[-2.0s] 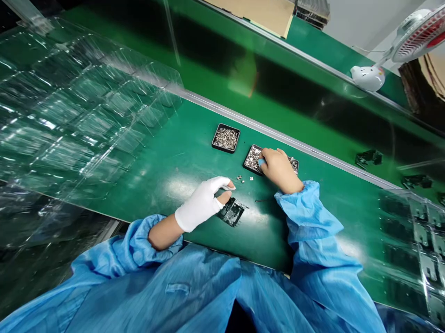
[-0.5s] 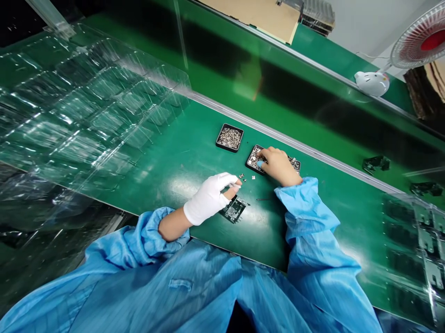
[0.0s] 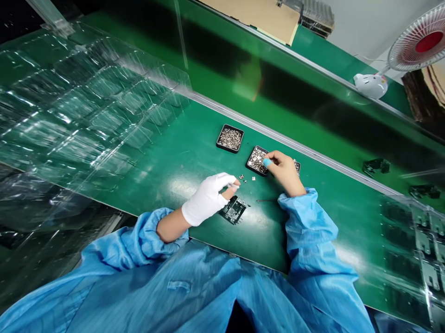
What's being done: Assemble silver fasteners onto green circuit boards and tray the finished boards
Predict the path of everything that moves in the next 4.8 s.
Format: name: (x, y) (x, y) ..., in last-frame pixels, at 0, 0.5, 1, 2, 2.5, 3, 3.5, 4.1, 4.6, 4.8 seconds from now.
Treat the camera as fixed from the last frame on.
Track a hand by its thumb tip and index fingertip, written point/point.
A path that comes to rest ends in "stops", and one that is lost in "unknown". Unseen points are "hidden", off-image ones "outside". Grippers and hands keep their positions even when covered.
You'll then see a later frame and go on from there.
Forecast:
black L-shaped hex key: (270, 201) (270, 201) (270, 201) (270, 201) (270, 201) (260, 200) (249, 203) (248, 206) (248, 209) (259, 203)
left hand: (237, 187)/(238, 187) (246, 207)/(240, 209) (236, 215)/(240, 198) (231, 207)/(230, 207) (229, 204)/(226, 208) (234, 221)/(238, 194) (228, 216)/(234, 195) (228, 216)/(234, 195) (229, 216)/(234, 195) (234, 217)/(235, 196)
right hand: (266, 161)/(264, 161) (245, 207)/(245, 208) (247, 207)/(245, 210) (243, 210)/(235, 207) (245, 214)/(234, 209) (266, 202)/(260, 200) (252, 207)/(248, 207) (257, 213)/(248, 212) (257, 214)/(249, 214) (257, 207)/(252, 205)

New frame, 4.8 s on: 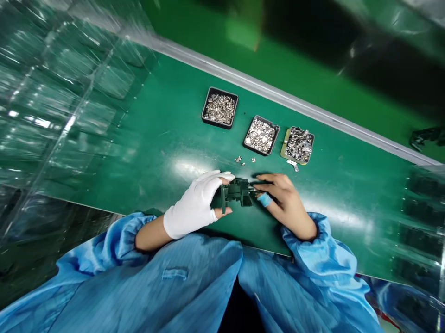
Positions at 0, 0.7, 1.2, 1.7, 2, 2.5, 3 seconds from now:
dark green circuit board: (236, 193) (236, 198) (239, 211) (239, 211) (239, 211) (237, 199) (235, 199)
flat silver metal strip: (291, 162) (297, 166) (255, 195) (240, 193) (243, 209) (242, 188) hidden
left hand: (232, 207)/(232, 184) (235, 210)/(238, 180) (249, 189)/(240, 196) (237, 194)/(232, 197) (241, 205)/(236, 206) (234, 190)/(243, 178) (235, 192)/(244, 182)
right hand: (259, 195)/(252, 192) (297, 171)/(295, 172) (264, 202)/(257, 202) (275, 179)/(268, 177) (243, 212)/(239, 210) (251, 191)/(247, 192) (246, 193)/(240, 193)

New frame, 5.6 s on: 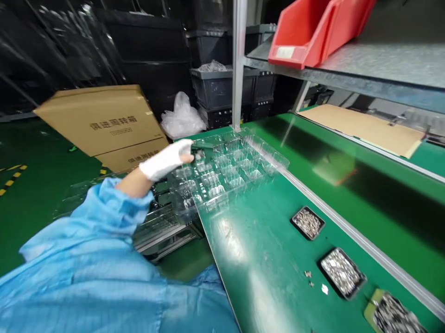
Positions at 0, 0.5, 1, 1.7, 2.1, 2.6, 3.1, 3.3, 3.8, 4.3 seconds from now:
dark green circuit board: hidden outside (295, 328) (295, 328) (293, 319) outside (297, 302) (304, 306) (326, 318) (326, 318)

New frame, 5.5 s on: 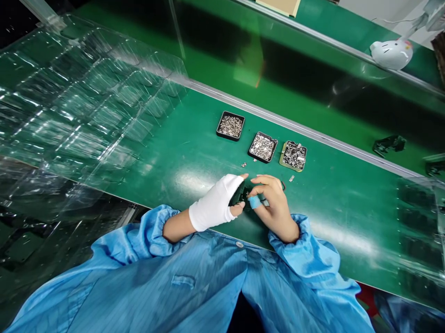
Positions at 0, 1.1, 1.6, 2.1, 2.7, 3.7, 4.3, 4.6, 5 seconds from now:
dark green circuit board: (241, 195) (244, 195) (248, 198) (235, 188) (235, 188) (235, 188) (235, 188) (237, 191) (238, 195)
left hand: (244, 202)/(248, 178) (244, 194)/(253, 186) (249, 204)/(250, 187) (231, 183)/(229, 162) (228, 174)/(231, 165) (230, 174)/(233, 171) (238, 201)/(237, 198) (237, 197)/(241, 176) (237, 198)/(245, 183)
right hand: (253, 196)/(251, 197) (253, 194)/(252, 196) (255, 191)/(252, 190) (267, 156)/(258, 151) (275, 149)/(264, 143) (259, 155)/(259, 161) (244, 201)/(246, 203) (252, 188)/(250, 191) (251, 192)/(245, 192)

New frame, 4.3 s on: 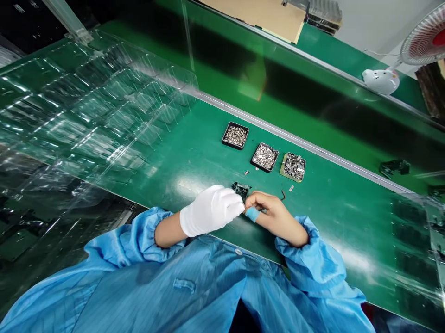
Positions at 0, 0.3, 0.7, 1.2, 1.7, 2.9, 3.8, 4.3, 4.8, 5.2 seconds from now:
dark green circuit board: (241, 192) (239, 198) (240, 201) (238, 207) (243, 196) (245, 200) (241, 204) (249, 202) (249, 202) (241, 202)
black L-shaped hex key: (282, 197) (282, 197) (282, 197) (282, 197) (282, 197) (257, 200) (284, 196) stops
flat silver metal strip: (291, 188) (291, 188) (291, 188) (291, 188) (291, 188) (291, 188) (290, 190) (255, 207) (249, 194) (244, 191)
left hand: (240, 207)/(239, 204) (238, 203)/(243, 183) (239, 205)/(247, 190) (236, 198)/(238, 200) (241, 206)/(240, 180) (234, 213)/(240, 193) (236, 212)/(245, 192) (251, 209)/(244, 209) (245, 196)/(242, 197) (239, 194)/(246, 190)
right hand: (246, 207)/(248, 210) (254, 195)/(252, 198) (253, 199)/(247, 199) (249, 203)/(241, 201) (263, 196)/(257, 195) (262, 213)/(254, 210) (296, 191)/(290, 190) (265, 206)/(259, 200) (255, 197)/(252, 197) (249, 196)/(246, 196)

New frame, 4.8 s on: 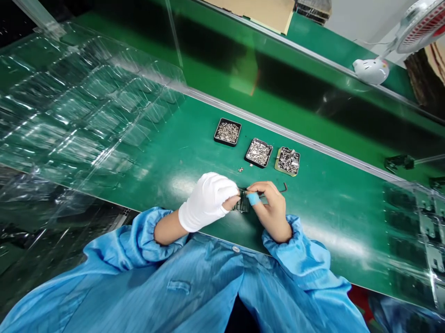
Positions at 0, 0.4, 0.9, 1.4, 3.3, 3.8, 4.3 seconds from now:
dark green circuit board: hidden hidden hidden hidden hidden (125, 157) (240, 201)
flat silver metal strip: (243, 191) (239, 189) (241, 190) (236, 185) hidden hidden hidden
left hand: (239, 194)/(237, 195) (234, 191)/(241, 187) (235, 193)/(241, 189) (238, 189)/(240, 185) unknown

